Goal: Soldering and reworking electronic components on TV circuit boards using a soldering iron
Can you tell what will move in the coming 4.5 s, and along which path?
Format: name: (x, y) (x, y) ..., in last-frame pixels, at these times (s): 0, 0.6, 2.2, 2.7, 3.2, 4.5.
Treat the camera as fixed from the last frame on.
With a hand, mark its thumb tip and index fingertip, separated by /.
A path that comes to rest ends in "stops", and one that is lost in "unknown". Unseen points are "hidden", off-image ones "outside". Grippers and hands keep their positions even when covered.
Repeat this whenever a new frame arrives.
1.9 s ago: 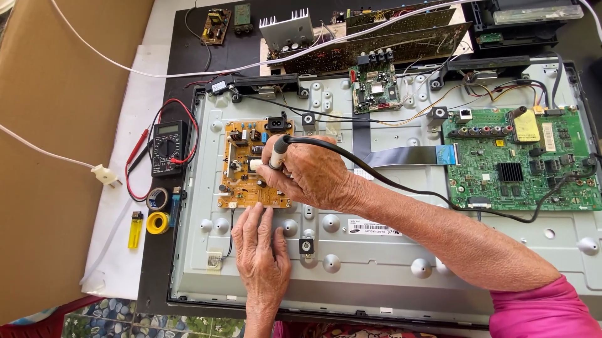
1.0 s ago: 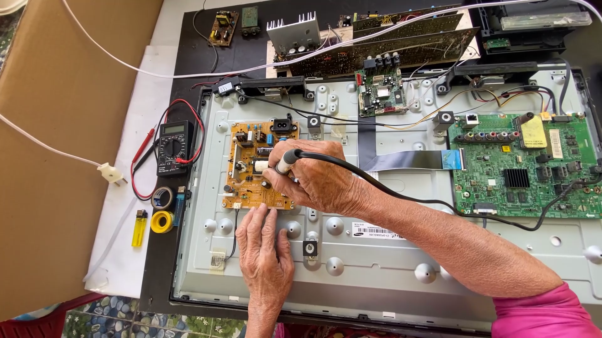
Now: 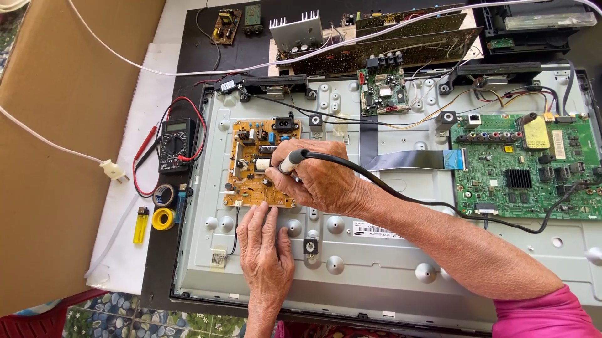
white and gray soldering iron: (291, 162) (289, 162) (284, 170) (284, 170) (283, 166) (263, 180)
right hand: (269, 168)/(276, 167) (270, 168)/(280, 172) (272, 170)/(277, 170) (276, 171)/(280, 170) (271, 169)/(280, 167) (244, 181)/(245, 175)

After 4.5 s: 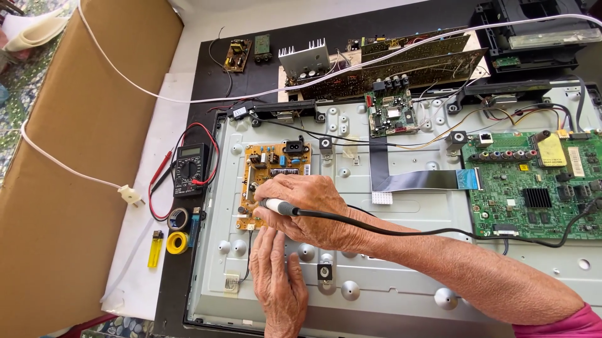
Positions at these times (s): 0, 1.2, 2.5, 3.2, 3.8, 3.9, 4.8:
white and gray soldering iron: (276, 206) (282, 195) (284, 199) (284, 200) (283, 203) (282, 203) (285, 197)
left hand: (291, 256)/(280, 231) (297, 254)/(291, 237) stops

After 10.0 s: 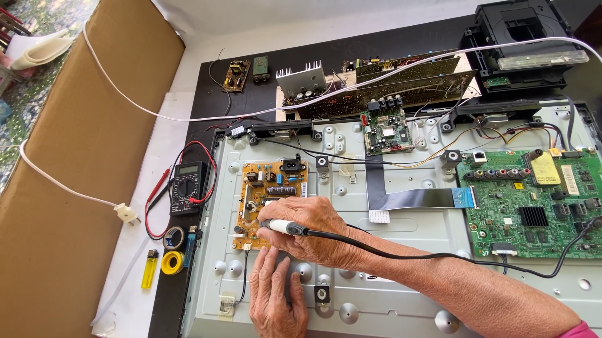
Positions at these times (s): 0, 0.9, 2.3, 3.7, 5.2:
right hand: (261, 228)/(264, 221) (262, 223)/(266, 218) (261, 230)/(264, 221) (262, 229)/(266, 224) (260, 241)/(261, 235)

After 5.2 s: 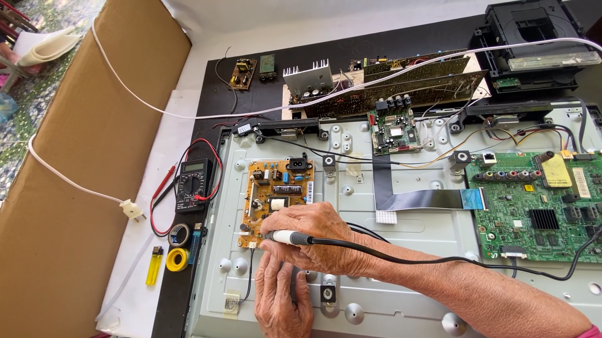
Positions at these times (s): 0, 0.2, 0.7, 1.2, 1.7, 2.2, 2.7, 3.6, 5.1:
white and gray soldering iron: (283, 237) (284, 236) (285, 237) (285, 234) (308, 205) (365, 228) (364, 211) (417, 197) (357, 166)
right hand: (264, 241)/(265, 235) (267, 240)/(268, 236) (267, 240)/(270, 237) (269, 238)/(270, 234) (276, 218)/(280, 211) (334, 244)/(335, 241) (333, 228)/(329, 219) (373, 205)/(369, 193) (328, 180)/(331, 173)

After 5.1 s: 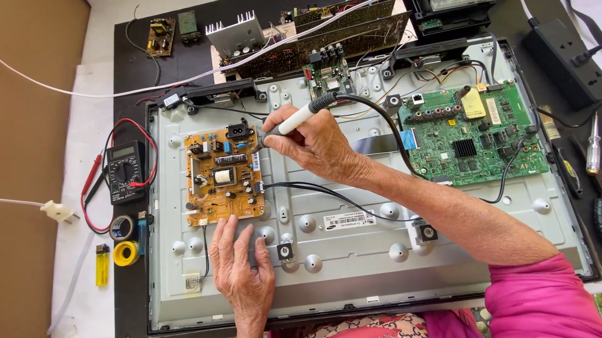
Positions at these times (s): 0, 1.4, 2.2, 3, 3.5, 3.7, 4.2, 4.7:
white and gray soldering iron: (294, 120) (287, 129) (263, 121) (262, 133) (264, 134) (261, 137) (251, 161) (255, 155)
right hand: (267, 140)/(269, 132) (262, 147)/(266, 144) (243, 138)/(251, 140) (241, 147)/(250, 147) (241, 150)/(248, 150) (238, 153)/(247, 153) (231, 170)/(242, 168) (234, 168)/(243, 168)

